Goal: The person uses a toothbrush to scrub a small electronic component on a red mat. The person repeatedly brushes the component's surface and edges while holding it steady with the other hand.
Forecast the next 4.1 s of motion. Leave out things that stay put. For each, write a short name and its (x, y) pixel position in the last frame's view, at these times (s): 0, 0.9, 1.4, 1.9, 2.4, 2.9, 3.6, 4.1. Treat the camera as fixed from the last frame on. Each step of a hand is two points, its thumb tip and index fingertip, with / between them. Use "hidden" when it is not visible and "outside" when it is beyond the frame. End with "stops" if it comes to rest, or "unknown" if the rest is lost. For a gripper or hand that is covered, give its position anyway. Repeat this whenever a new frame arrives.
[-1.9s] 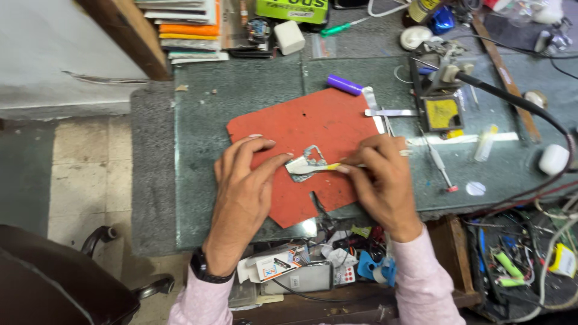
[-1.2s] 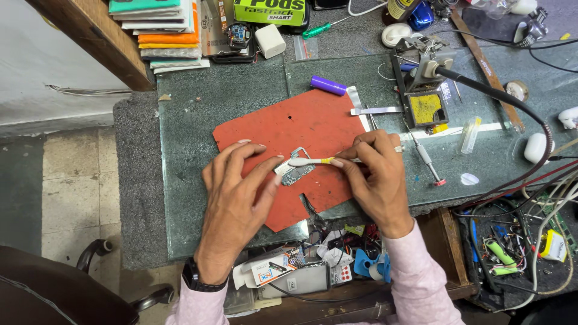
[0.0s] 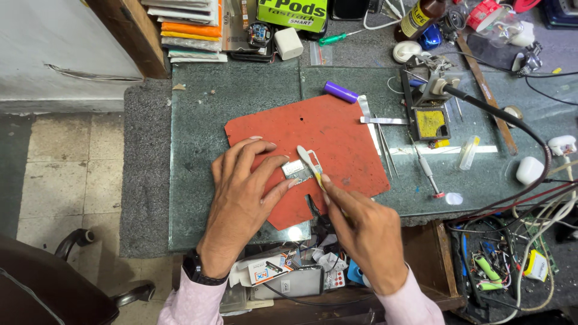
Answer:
white and yellow toothbrush: (324, 186) (329, 201) (336, 207) (327, 192) (331, 200) (326, 189) (340, 201) (331, 203)
right hand: (330, 205)/(325, 178) (334, 216)/(330, 192) (343, 225)/(340, 202) (333, 213)/(326, 187) (336, 214)/(330, 190) (331, 207)/(326, 183) (344, 217)/(341, 194) (337, 219)/(333, 192)

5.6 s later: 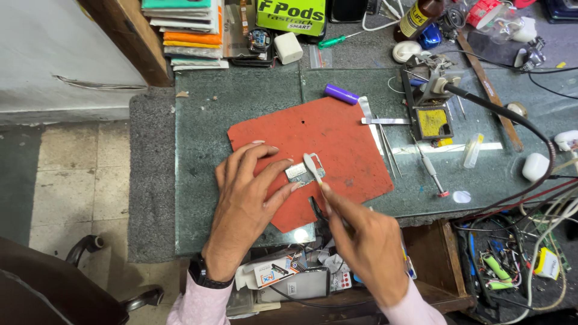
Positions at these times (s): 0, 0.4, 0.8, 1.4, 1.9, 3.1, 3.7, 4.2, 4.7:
white and yellow toothbrush: (325, 192) (328, 201) (338, 201) (358, 168) (347, 168) (339, 173) (338, 169) (345, 168) (338, 172)
left hand: (295, 191)/(289, 164) (294, 191)/(288, 164) (294, 191)/(289, 162) (289, 182)/(288, 162) stops
right hand: (329, 208)/(324, 181) (335, 215)/(328, 189) (348, 218)/(339, 193) (366, 174)/(352, 163) (343, 172)/(339, 166) (337, 178)/(334, 176) (343, 171)/(339, 169) (341, 171)/(339, 167) (336, 177)/(338, 175)

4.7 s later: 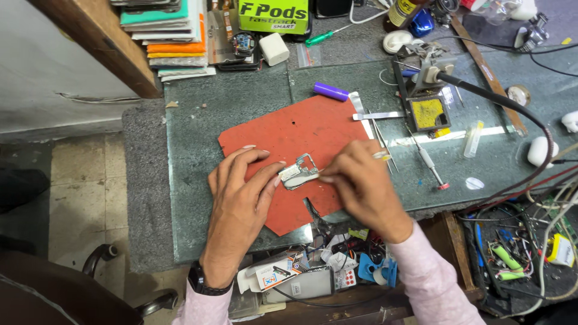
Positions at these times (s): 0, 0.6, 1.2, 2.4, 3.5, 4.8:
right hand: (329, 178)/(329, 175) (341, 171)/(339, 169) (330, 177)/(329, 175) (340, 173)/(340, 169) (329, 173)/(328, 171) (327, 173)/(326, 170)

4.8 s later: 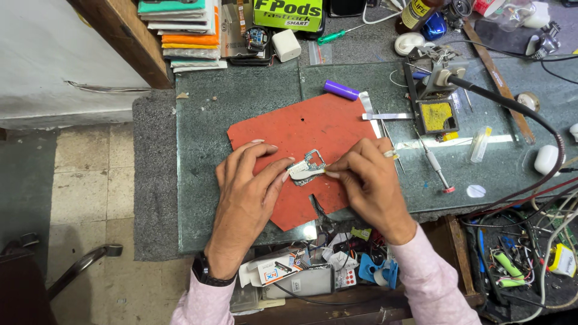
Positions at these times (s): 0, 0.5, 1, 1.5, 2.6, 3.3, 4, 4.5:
white and yellow toothbrush: (334, 168) (338, 169) (337, 172) (338, 171) (337, 191) (314, 188) (310, 180) (311, 177)
small circuit board: (306, 168) (307, 166) (309, 165) (309, 165) (294, 174) stops
left hand: (286, 180)/(290, 161) (286, 179)/(290, 161) (285, 179)/(291, 162) (287, 180)/(291, 161) (304, 201)/(282, 151) (299, 196)/(281, 159) stops
right hand: (336, 170)/(335, 168) (334, 172)/(335, 171) (334, 177)/(331, 176) (339, 177)/(339, 174) (350, 209)/(337, 181) (324, 212)/(316, 181) (319, 202)/(309, 175) (319, 196)/(311, 171)

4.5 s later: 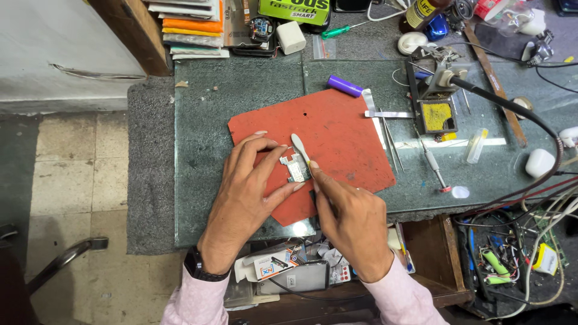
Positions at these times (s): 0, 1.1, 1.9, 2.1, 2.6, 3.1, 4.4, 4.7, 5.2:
white and yellow toothbrush: (313, 171) (316, 174) (321, 190) (315, 176) (314, 171) (326, 160) (344, 154) stops
left hand: (296, 188)/(283, 147) (296, 187)/(284, 147) (296, 186)/(284, 147) (297, 185)/(285, 146) (297, 187)/(284, 146) (295, 185)/(286, 144) (288, 174)/(295, 148) stops
right hand: (320, 190)/(313, 164) (322, 196)/(315, 168) (327, 216)/(320, 185) (321, 199)/(314, 170) (320, 190)/(314, 167) (335, 177)/(328, 152) (339, 151)/(355, 153) (337, 157)/(353, 156) (337, 157)/(352, 154)

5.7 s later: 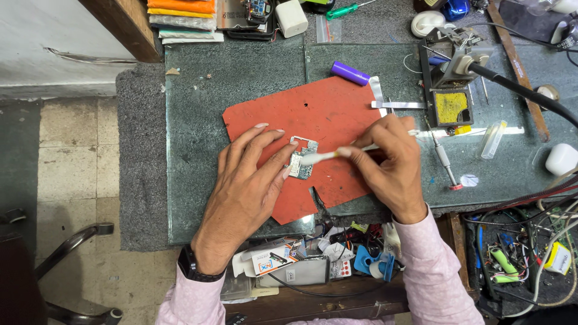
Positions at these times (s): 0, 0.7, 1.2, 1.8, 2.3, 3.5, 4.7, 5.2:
right hand: (342, 151)/(359, 148) (349, 140)/(365, 139) (339, 163)/(346, 155) (344, 153)/(353, 144) (339, 160)/(349, 154) (339, 162)/(345, 158) (345, 153)/(353, 149) (343, 152)/(352, 146)

